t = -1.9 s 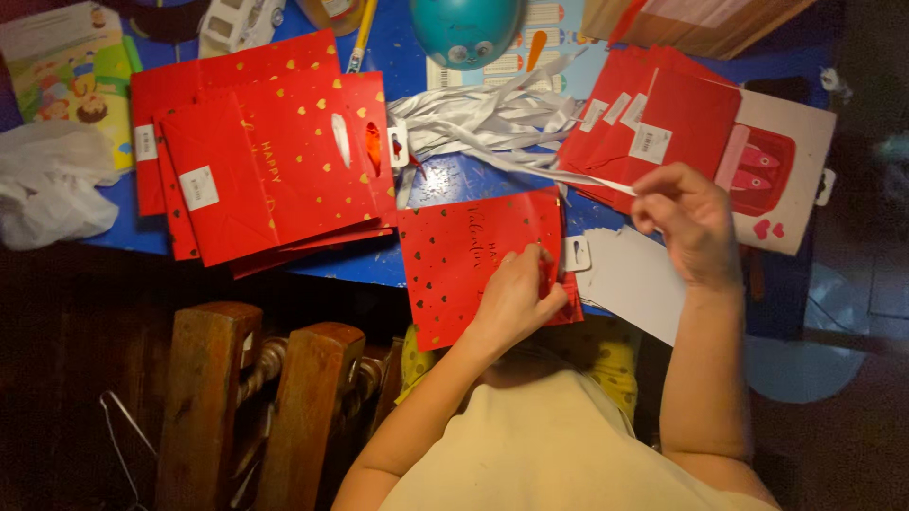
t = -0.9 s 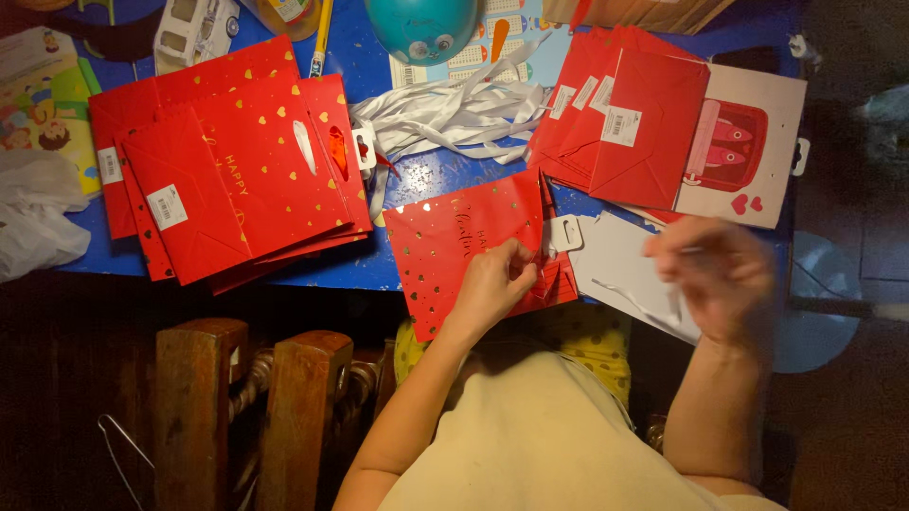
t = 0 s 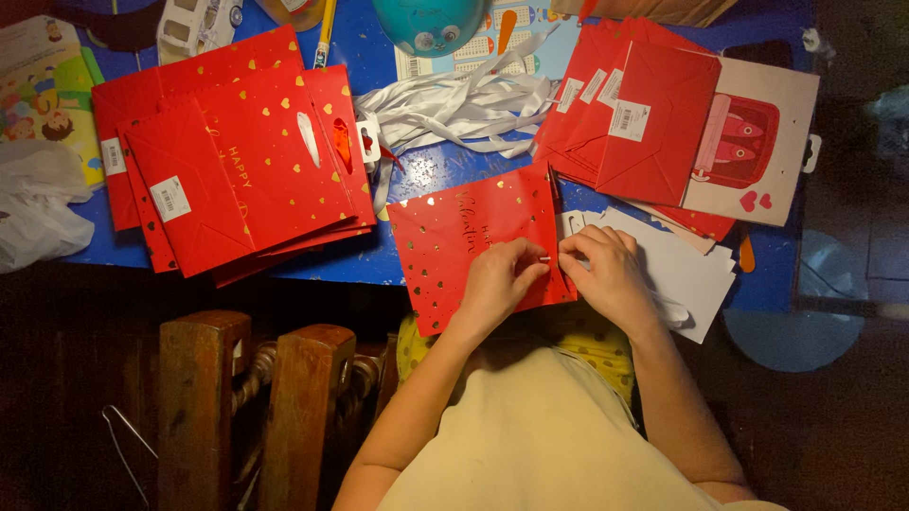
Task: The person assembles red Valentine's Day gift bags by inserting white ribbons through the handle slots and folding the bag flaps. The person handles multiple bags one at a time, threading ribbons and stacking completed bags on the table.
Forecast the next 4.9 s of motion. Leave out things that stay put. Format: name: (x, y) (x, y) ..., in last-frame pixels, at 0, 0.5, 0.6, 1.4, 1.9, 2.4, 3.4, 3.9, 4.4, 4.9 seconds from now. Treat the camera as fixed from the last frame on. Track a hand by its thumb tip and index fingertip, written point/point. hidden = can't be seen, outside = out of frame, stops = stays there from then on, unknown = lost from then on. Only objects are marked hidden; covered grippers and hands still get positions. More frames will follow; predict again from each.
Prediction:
red Valentine's Day gift bag with gold hearts: (480, 250) (481, 241) (478, 242) (481, 240) (481, 241) (479, 240) (480, 242) (472, 247) (473, 244) (464, 240)
white ribbon: (665, 308) (519, 238) (503, 234) (511, 253) (523, 252) (527, 249) (574, 183) (555, 256) hidden hidden
left hand: (546, 267)/(538, 255) (476, 229)/(477, 229) (442, 219)/(444, 221) (486, 188)/(491, 183) (521, 206)/(523, 205) (527, 206)/(526, 202) (555, 220)/(523, 190) (531, 233)/(518, 188) (532, 251)/(526, 191) (518, 241)/(514, 186)
right hand: (562, 259)/(565, 254) (560, 249)/(568, 248) (560, 249)/(567, 248) (572, 245)/(556, 236) (558, 214)/(548, 198) (550, 214)/(546, 198) (607, 177)/(599, 173) (573, 257)/(557, 259) (536, 248)/(518, 229) (581, 234)/(603, 180)

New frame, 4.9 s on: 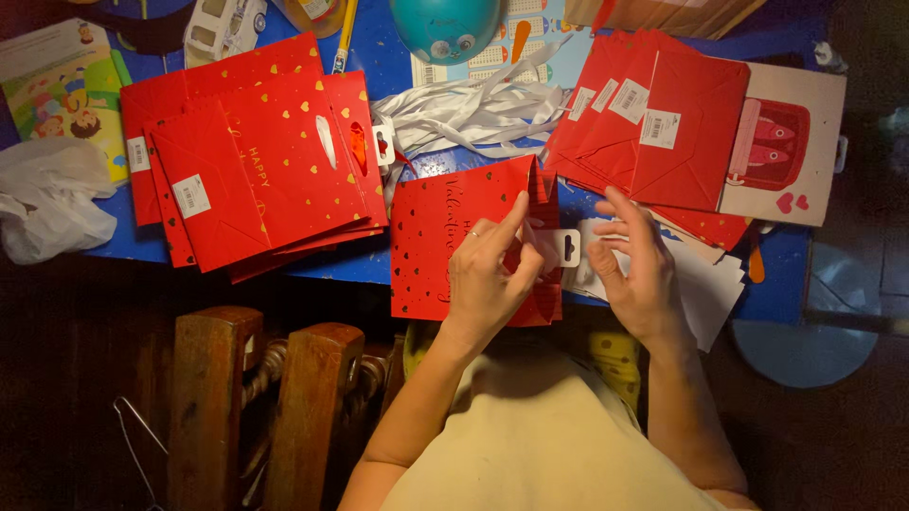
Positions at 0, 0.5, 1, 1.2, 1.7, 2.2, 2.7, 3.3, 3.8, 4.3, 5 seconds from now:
red Valentine's Day gift bag with gold hearts: (474, 244) (474, 253) (502, 206) (391, 178) (263, 164) (262, 173) (330, 188) (435, 183) (439, 203) (413, 184) (258, 152)
white ribbon: hidden hidden (610, 217) (498, 185) (330, 131) (331, 138) (413, 175) hidden hidden hidden (330, 137)
left hand: (528, 246)/(525, 193) (530, 243)/(536, 196) (508, 280)/(523, 266) (477, 272)/(492, 259) (371, 228)/(370, 204) (434, 223)/(425, 196) (412, 236)/(410, 213) (348, 229)/(323, 192) (414, 210)/(333, 176) (366, 229)/(297, 200) (381, 238)/(374, 232)
right hand: (590, 242)/(613, 189) (559, 255)/(563, 212) (623, 218)/(633, 175) (515, 182)/(516, 142) (378, 149)/(373, 104) (467, 212)/(457, 196) (433, 204)/(430, 152) (527, 196)/(530, 196) (514, 216)/(512, 216) (509, 209)/(504, 209) (432, 204)/(403, 182)

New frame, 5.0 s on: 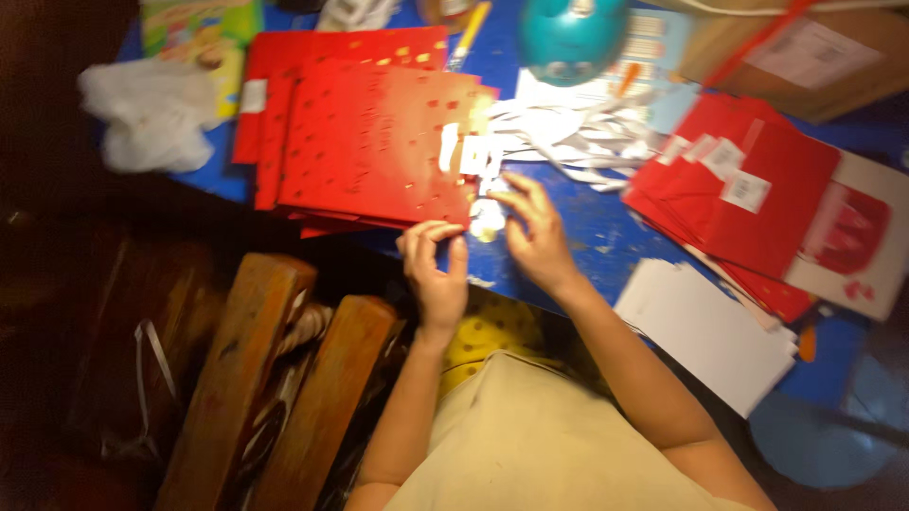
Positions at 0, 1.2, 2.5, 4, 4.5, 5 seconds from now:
cream and red Packed with Love gift bag: (812, 217) (688, 256) (552, 267) (540, 266) stops
white ribbon: hidden hidden (686, 191) (738, 334) (711, 342) (712, 339)
left hand: (455, 240)/(452, 233) (574, 257)/(587, 247) (584, 237)/(586, 210) (612, 293)/(604, 241) (575, 287)/(577, 264) (573, 290)/(572, 276)
right hand: (509, 220)/(489, 193) (588, 322)/(596, 300) (726, 224)/(736, 218) (643, 275)/(643, 258) (596, 281)/(601, 262) (594, 291)/(593, 283)

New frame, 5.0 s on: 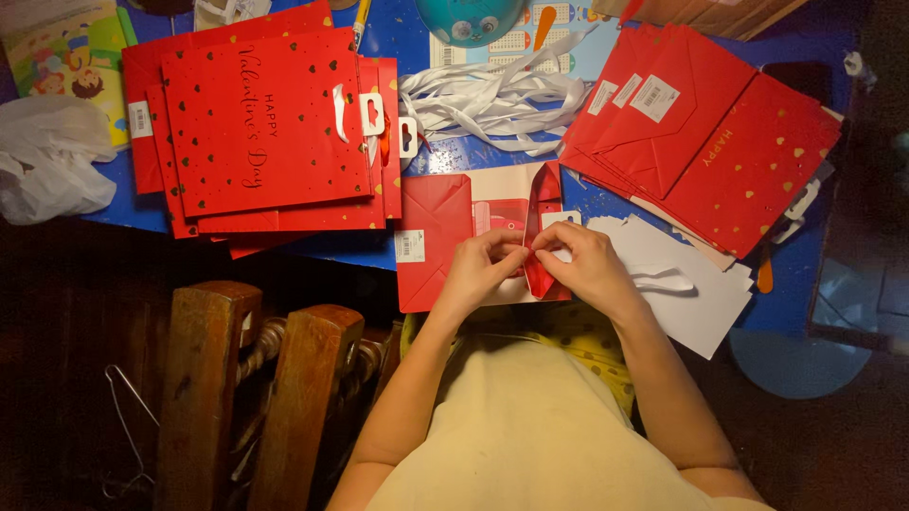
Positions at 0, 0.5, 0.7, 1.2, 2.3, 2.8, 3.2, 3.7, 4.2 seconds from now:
cream and red Packed with Love gift bag: (483, 237) (481, 237) (481, 236) (471, 230) (466, 234) stops
white ribbon: (662, 281) (665, 281) (664, 278) (505, 235) (495, 253) (511, 255) (513, 255) (513, 253) (510, 239)
left hand: (522, 253)/(521, 238) (528, 252)/(534, 249) (532, 256)/(535, 248) (456, 223)/(463, 227) (450, 198)/(454, 183) (511, 211)/(514, 204) (518, 211)/(513, 209) (517, 209)/(514, 207) (492, 194)/(498, 186)
right hand: (540, 252)/(539, 244) (541, 252)/(547, 237) (547, 249)/(550, 233) (550, 238)/(554, 219) (545, 248)/(532, 235) (544, 217)/(548, 186) (540, 216)/(538, 188) (536, 217)/(531, 197) (540, 201)/(545, 200)

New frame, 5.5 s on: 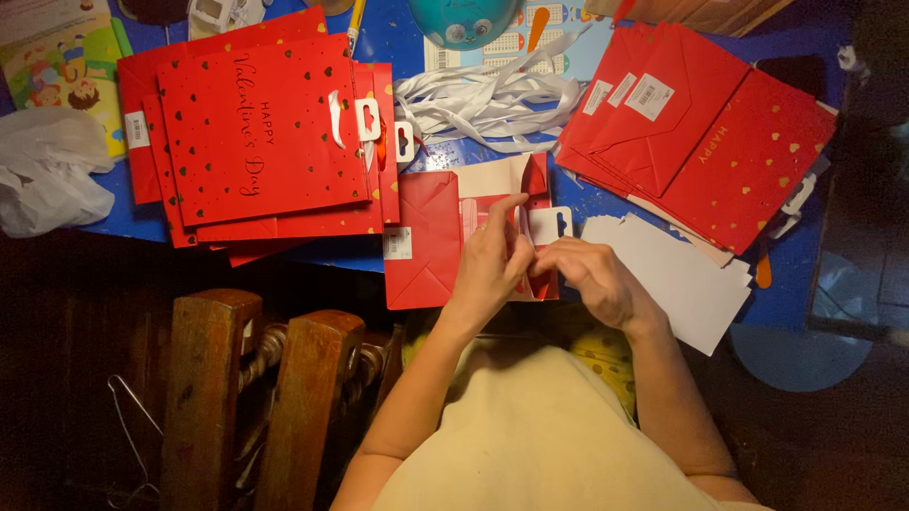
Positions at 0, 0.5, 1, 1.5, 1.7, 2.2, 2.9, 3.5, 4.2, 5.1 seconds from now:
cream and red Packed with Love gift bag: (469, 233) (496, 247) (497, 251) (504, 264) (497, 258) (527, 207) (495, 212) (498, 222) stops
white ribbon: (524, 227) hidden hidden hidden hidden hidden hidden (590, 250) stops
white ribbon: hidden hidden hidden hidden hidden hidden hidden hidden (551, 139) (588, 170)
left hand: (525, 240)/(521, 195) (542, 279)/(544, 218) (527, 277)/(533, 229) (546, 288)/(553, 275) (577, 298)/(581, 276) (538, 348)/(528, 360) (581, 269)/(551, 205) (559, 250)/(549, 224) (552, 241)/(552, 235) (550, 245)/(551, 240)
right hand: (571, 264)/(549, 268) (547, 264)/(549, 280) (605, 251)/(581, 216) (607, 243)/(600, 211) (576, 257)/(563, 233) (593, 237)/(592, 223) (561, 281)/(575, 274) (576, 172)/(573, 163) (574, 141)/(577, 133) (627, 158)/(630, 152)

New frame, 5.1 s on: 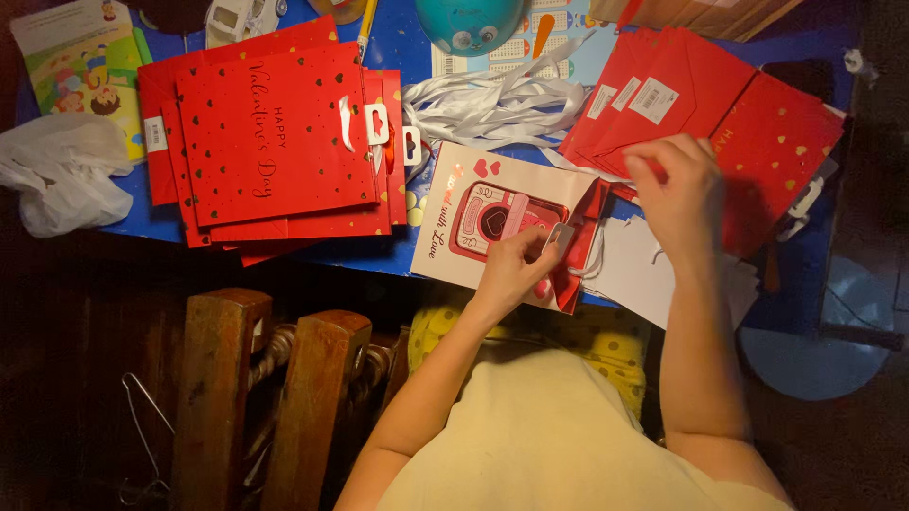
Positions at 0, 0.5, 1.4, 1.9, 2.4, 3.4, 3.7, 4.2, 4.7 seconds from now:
white ribbon: (594, 173) (684, 199) (672, 238) (672, 241) (673, 243) (502, 239) (496, 253) (541, 253) (544, 260)
left hand: (555, 248)/(557, 243) (561, 251)/(561, 244) (552, 247)/(558, 242) (549, 276)/(557, 264) (546, 259)/(543, 258) (424, 197)/(426, 192) (424, 187)/(438, 180) (524, 214)/(531, 191) (550, 213)/(559, 199)
right hand: (633, 161)/(635, 155) (573, 160)/(577, 154) (563, 272)/(567, 264) (567, 279)/(573, 267) (572, 269)/(576, 251) (575, 256)/(588, 251) (575, 257)/(588, 250) (574, 257)/(586, 251) (583, 263)/(598, 265)

